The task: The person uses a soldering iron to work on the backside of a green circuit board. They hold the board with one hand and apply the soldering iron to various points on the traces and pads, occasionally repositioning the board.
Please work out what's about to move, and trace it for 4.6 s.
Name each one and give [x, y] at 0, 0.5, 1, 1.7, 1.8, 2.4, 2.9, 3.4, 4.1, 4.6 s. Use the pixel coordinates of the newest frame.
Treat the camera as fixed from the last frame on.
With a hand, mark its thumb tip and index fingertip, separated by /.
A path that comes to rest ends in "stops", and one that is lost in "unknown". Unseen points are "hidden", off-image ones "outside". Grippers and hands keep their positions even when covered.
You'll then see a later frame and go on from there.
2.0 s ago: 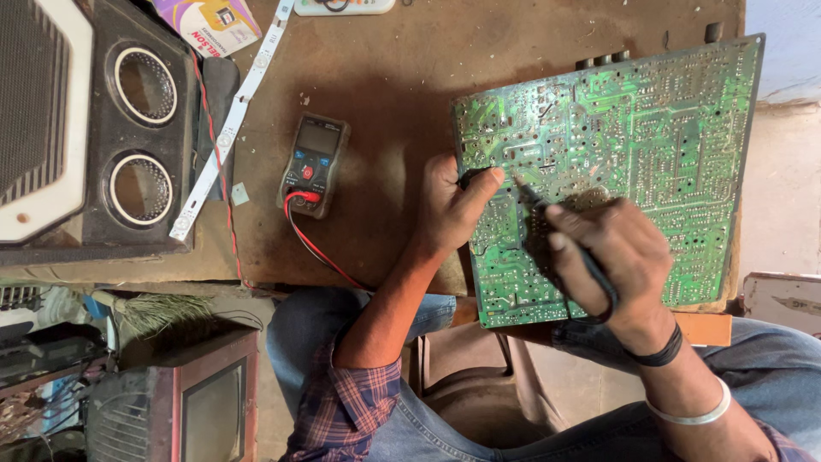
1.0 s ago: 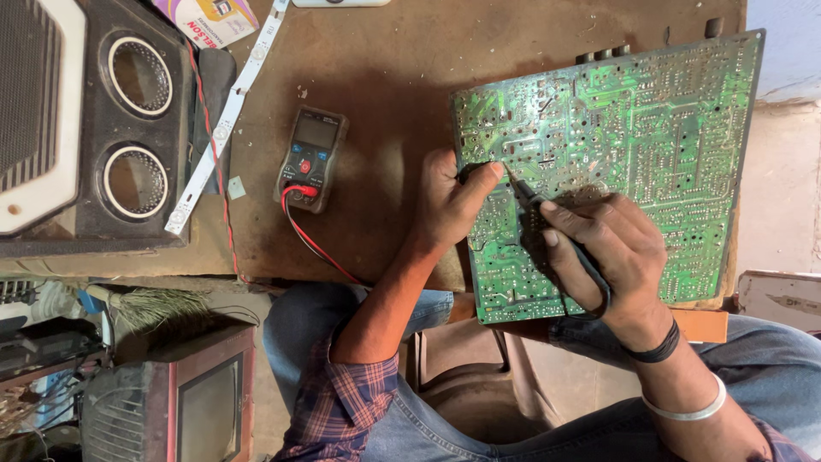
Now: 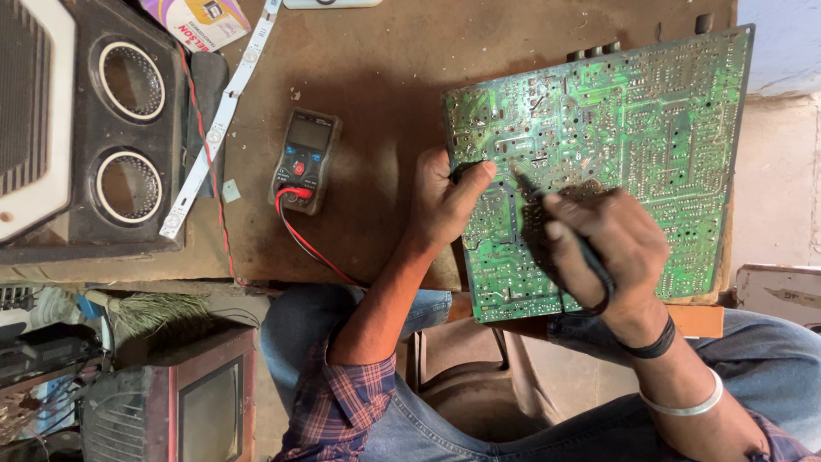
black soldering iron: [563, 225] [559, 223] [570, 221] [568, 227] [572, 216] [563, 224] [570, 217] [559, 226] [579, 228] [588, 228]
left hand: [490, 166]/[488, 181] [491, 165]/[487, 181] [490, 166]/[490, 181] [492, 166]/[486, 184] [492, 166]/[487, 181] [491, 164]/[485, 181] [488, 167]/[486, 180] [493, 163]/[489, 180] [506, 152]/[501, 158] [503, 149]/[503, 153]
right hand: [554, 217]/[559, 197] [556, 224]/[555, 202] [560, 221]/[561, 202] [562, 220]/[566, 203] [563, 220]/[564, 202] [560, 220]/[559, 202] [561, 217]/[563, 198] [556, 224]/[558, 205] [574, 224]/[583, 210] [585, 219]/[594, 207]

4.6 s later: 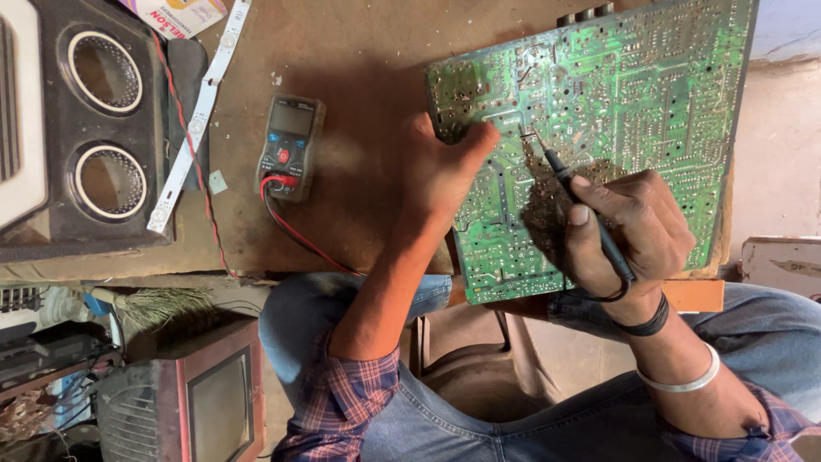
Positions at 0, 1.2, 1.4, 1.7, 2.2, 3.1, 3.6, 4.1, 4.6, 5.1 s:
black soldering iron: [581, 203] [562, 199] [567, 198] [552, 205] [559, 203] [550, 207] [549, 207] [556, 199] [555, 204] [553, 207]
left hand: [492, 124]/[491, 128] [484, 140]/[484, 124] [484, 142]/[485, 121] [484, 143]/[486, 122] [484, 144]/[485, 124] [483, 147]/[483, 118] [484, 144]/[482, 122] [486, 140]/[482, 114] [492, 140]/[487, 125] [491, 142]/[485, 121]
right hand: [578, 194]/[586, 181] [553, 202]/[555, 179] [556, 198]/[560, 177] [548, 206]/[552, 182] [549, 208]/[549, 184] [545, 208]/[543, 183] [542, 207]/[540, 184] [552, 201]/[553, 179] [549, 206]/[546, 174] [548, 206]/[542, 179]

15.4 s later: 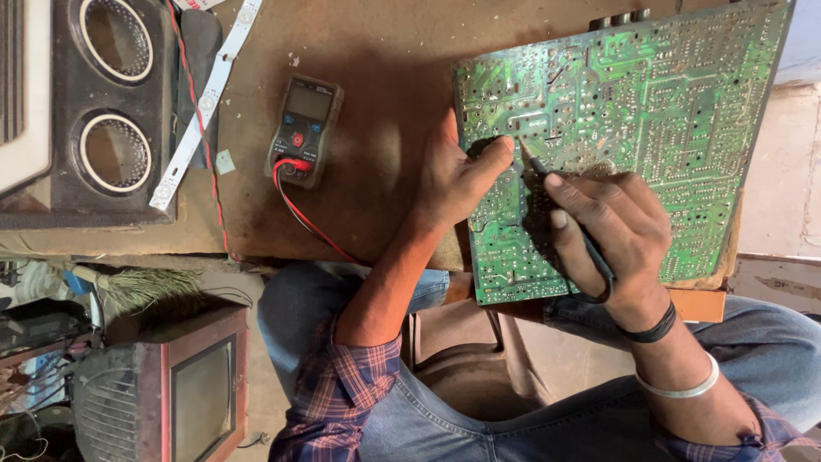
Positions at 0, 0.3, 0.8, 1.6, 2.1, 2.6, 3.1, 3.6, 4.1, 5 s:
right hand: [566, 203]/[561, 176] [568, 202]/[563, 175] [561, 203]/[560, 177] [554, 217]/[540, 196] [556, 213]/[538, 192] [556, 215]/[539, 192] [560, 206]/[546, 189] [560, 204]/[551, 187] stops

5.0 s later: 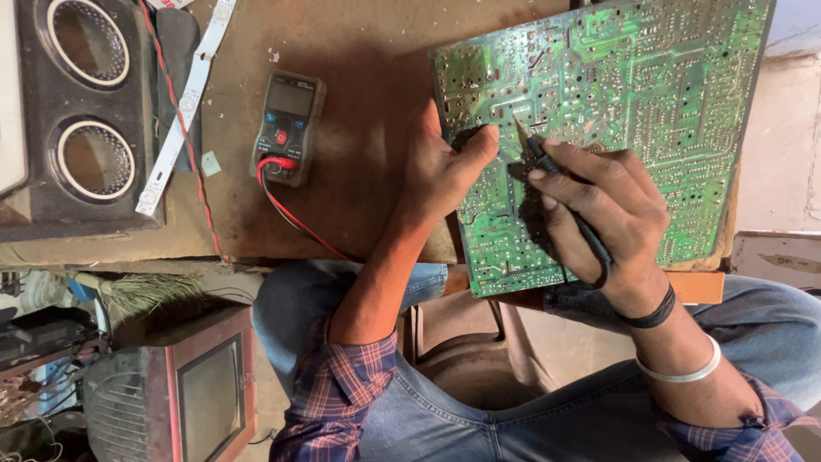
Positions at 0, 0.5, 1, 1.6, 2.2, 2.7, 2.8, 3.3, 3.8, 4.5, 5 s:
black soldering iron: [562, 191] [557, 196] [552, 195] [564, 197] [569, 189] [571, 194] [575, 191] [571, 192] [574, 188] [583, 181] [595, 178]
right hand: [547, 192]/[538, 175] [543, 193]/[533, 181] [544, 198]/[529, 182] [549, 193]/[540, 179] [550, 190]/[544, 177] [556, 185]/[554, 172] [554, 188]/[552, 173] [560, 187]/[558, 175] [557, 186]/[553, 171] [568, 170]/[569, 159] [574, 167]/[575, 157]

